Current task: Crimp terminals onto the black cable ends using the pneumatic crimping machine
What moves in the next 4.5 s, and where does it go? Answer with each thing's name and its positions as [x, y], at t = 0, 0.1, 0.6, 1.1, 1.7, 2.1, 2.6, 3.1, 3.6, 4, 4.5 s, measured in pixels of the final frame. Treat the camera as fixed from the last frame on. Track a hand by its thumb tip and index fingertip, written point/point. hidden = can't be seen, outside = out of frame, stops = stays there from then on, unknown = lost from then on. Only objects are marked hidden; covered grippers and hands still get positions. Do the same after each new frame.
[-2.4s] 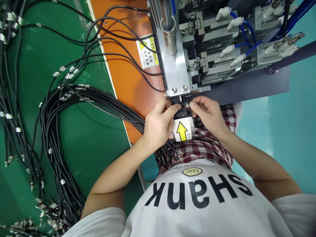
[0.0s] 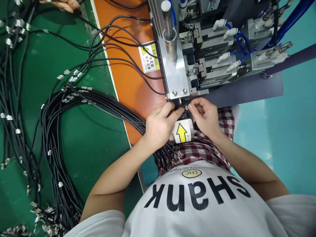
black cable with white label: [86, 88] [87, 88] [86, 87] [85, 88] [85, 88] [85, 88] [87, 89] [81, 90] [79, 92] [81, 91] [54, 82]
left hand: [175, 115]/[182, 108] [176, 115]/[182, 109] [173, 115]/[179, 108] [174, 115]/[180, 111] [174, 114]/[181, 111] [173, 115]/[182, 111] [174, 114]/[181, 111] [176, 117]/[182, 110] [160, 131]/[166, 116] [159, 130]/[167, 115] [114, 104]/[120, 96]
right hand: [188, 105]/[191, 109] [188, 105]/[191, 109] [190, 105]/[189, 105] [190, 106]/[191, 109] [192, 109]/[192, 111] [193, 104]/[192, 109] [188, 105]/[191, 111] [190, 106]/[190, 111] [190, 108]/[191, 112] [205, 106]/[197, 110] [212, 113]/[207, 114]

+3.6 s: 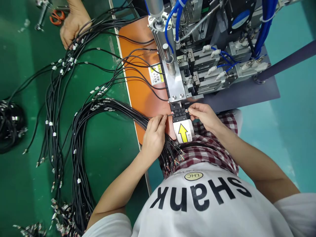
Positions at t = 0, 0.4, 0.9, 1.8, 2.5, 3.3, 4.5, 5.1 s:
black cable with white label: [108, 100] [109, 100] [93, 94] [100, 91] stops
black cable with white label: hidden hidden hidden [81, 108] [97, 102] [103, 100] stops
left hand: [164, 129]/[169, 116] [163, 128]/[169, 115] [130, 106]/[135, 101] [142, 129]/[147, 129] [172, 130]/[176, 130] [181, 125]/[182, 124] [182, 121]/[184, 121] [183, 125]/[181, 123]
right hand: [187, 109]/[189, 112] [200, 107]/[195, 112] [207, 113]/[204, 115] [209, 119]/[205, 122] [182, 129]/[181, 124] [187, 121]/[189, 122] [184, 124]/[185, 125] [184, 126]/[185, 128]

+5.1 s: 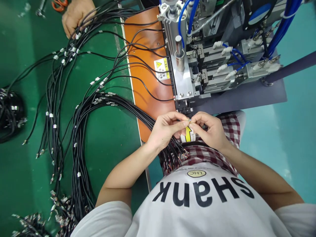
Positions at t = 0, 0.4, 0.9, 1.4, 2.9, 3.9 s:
black cable with white label: [110, 94] [110, 93] [111, 94] [109, 95] [126, 83] [125, 82]
left hand: [190, 123]/[188, 121] [190, 123]/[187, 121] [190, 121]/[187, 120] [193, 125]/[188, 123] [182, 112]/[188, 108] [184, 113]/[189, 108]
right hand: [191, 124]/[192, 127] [190, 124]/[192, 126] [191, 123]/[191, 124] [193, 121]/[191, 122] [193, 106]/[195, 109] [195, 107]/[196, 109]

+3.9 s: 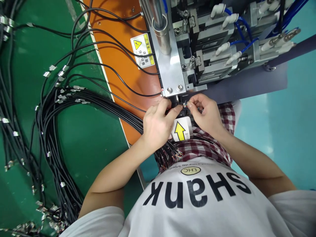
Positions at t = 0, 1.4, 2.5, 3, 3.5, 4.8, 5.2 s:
black cable with white label: [79, 76] [69, 75] [64, 73] [58, 75] [46, 82] [52, 79] [52, 79]
left hand: [175, 113]/[181, 106] [171, 113]/[179, 108] [171, 116]/[177, 109] [172, 118]/[179, 111] [157, 128]/[164, 119] [168, 146]/[169, 138] [180, 144]/[185, 136]
right hand: [188, 105]/[189, 107] [189, 103]/[188, 105] [191, 106]/[188, 104] [187, 104]/[188, 107] [196, 113]/[192, 108] [193, 147]/[189, 147] [196, 141]/[193, 133]

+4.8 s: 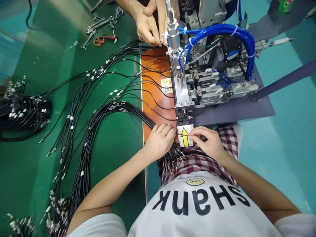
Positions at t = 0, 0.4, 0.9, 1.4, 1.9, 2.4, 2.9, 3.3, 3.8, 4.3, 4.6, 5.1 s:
black cable with white label: [122, 104] [126, 102] stops
left hand: [176, 136]/[177, 132] [184, 133]/[188, 130] [184, 133]/[186, 131] [183, 130]/[186, 132] [182, 130]/[186, 131] [183, 131]/[187, 130] [182, 131]/[186, 131] [184, 130]/[187, 126] [185, 125]/[184, 127] stops
right hand: [192, 137]/[190, 136] [195, 131]/[193, 128] [191, 131]/[192, 131] [188, 131]/[189, 132] [188, 129]/[190, 128] [186, 130]/[185, 133] [189, 130]/[189, 130] [188, 129]/[189, 130] [187, 131]/[188, 132] [187, 130]/[188, 131] [187, 131]/[188, 132] [188, 130]/[187, 129]

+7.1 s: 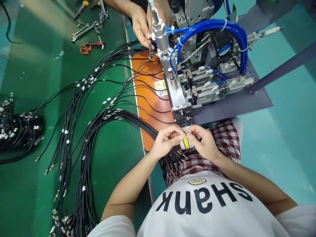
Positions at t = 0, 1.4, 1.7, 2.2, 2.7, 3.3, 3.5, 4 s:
black cable with white label: [119, 111] [119, 110] [114, 109] [104, 115] [116, 117] [117, 115] stops
left hand: [185, 138]/[184, 137] [186, 134]/[184, 136] [187, 137]/[185, 138] [184, 151]/[184, 144] [171, 156]/[177, 151] [178, 145]/[179, 141] [179, 154]/[183, 150] [178, 143]/[181, 140]
right hand: [188, 134]/[189, 137] [188, 135]/[190, 138] [191, 134]/[190, 136] [197, 131]/[197, 131] [202, 134]/[201, 134] [202, 136]/[200, 136] [198, 141]/[193, 139] [188, 158]/[182, 155]

